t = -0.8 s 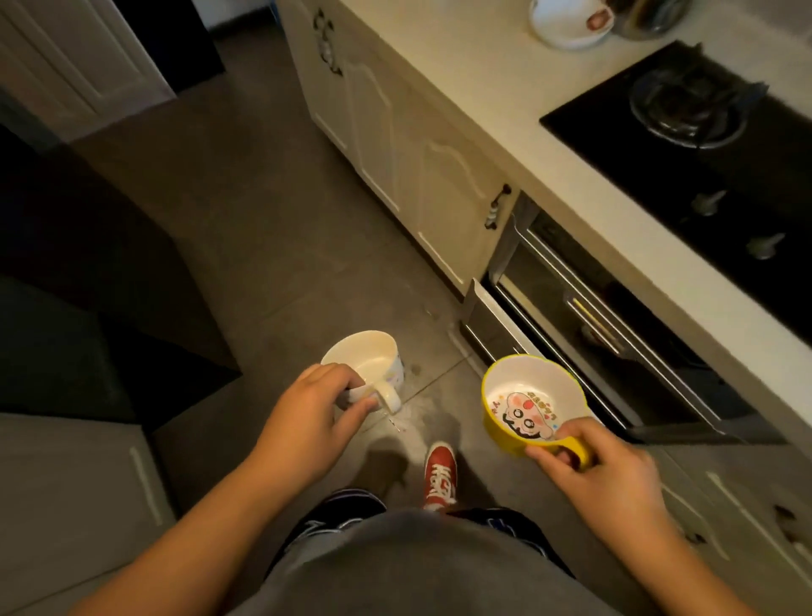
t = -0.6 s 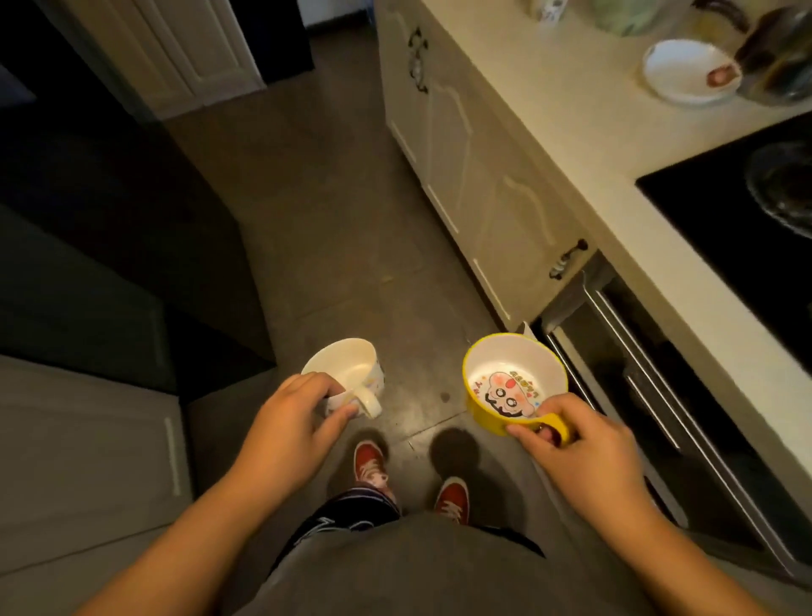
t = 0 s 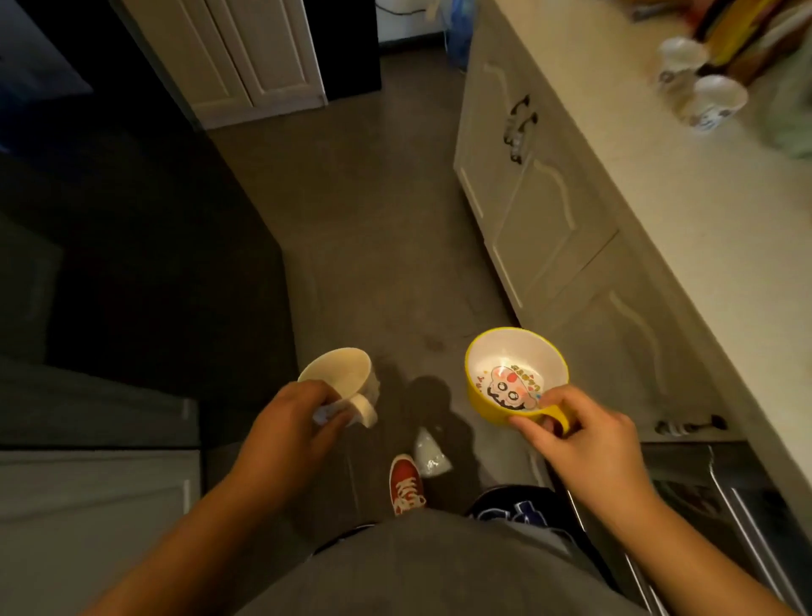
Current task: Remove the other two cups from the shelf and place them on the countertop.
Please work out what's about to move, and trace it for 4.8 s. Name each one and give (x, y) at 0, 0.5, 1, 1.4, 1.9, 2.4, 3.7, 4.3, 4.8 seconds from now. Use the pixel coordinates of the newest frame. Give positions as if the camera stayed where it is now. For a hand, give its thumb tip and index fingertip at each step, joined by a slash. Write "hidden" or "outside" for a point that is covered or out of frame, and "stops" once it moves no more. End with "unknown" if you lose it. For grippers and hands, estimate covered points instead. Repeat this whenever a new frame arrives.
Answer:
small white mug: (341, 382) (434, 194) (378, 108) (413, 28) (571, 14) (616, 58) (622, 70) stops
yellow cartoon cup: (515, 376) (562, 253) (491, 91) (508, 41) (629, 58) (692, 56) (676, 99) (658, 104) (659, 105)
left hand: (351, 419)/(345, 412) (438, 220)/(432, 214) (386, 131)/(380, 124) (410, 53)/(410, 37) (553, 37)/(555, 21) (595, 72)/(594, 67) (589, 81)/(598, 78) (592, 80)/(641, 49) (598, 78)/(643, 49)
right hand: (514, 428)/(534, 415) (553, 288)/(571, 280) (491, 117)/(506, 111) (492, 70)/(506, 50) (586, 82)/(613, 64) (661, 60)/(671, 78) (637, 105)/(647, 109) (621, 107)/(628, 114) (621, 107)/(629, 115)

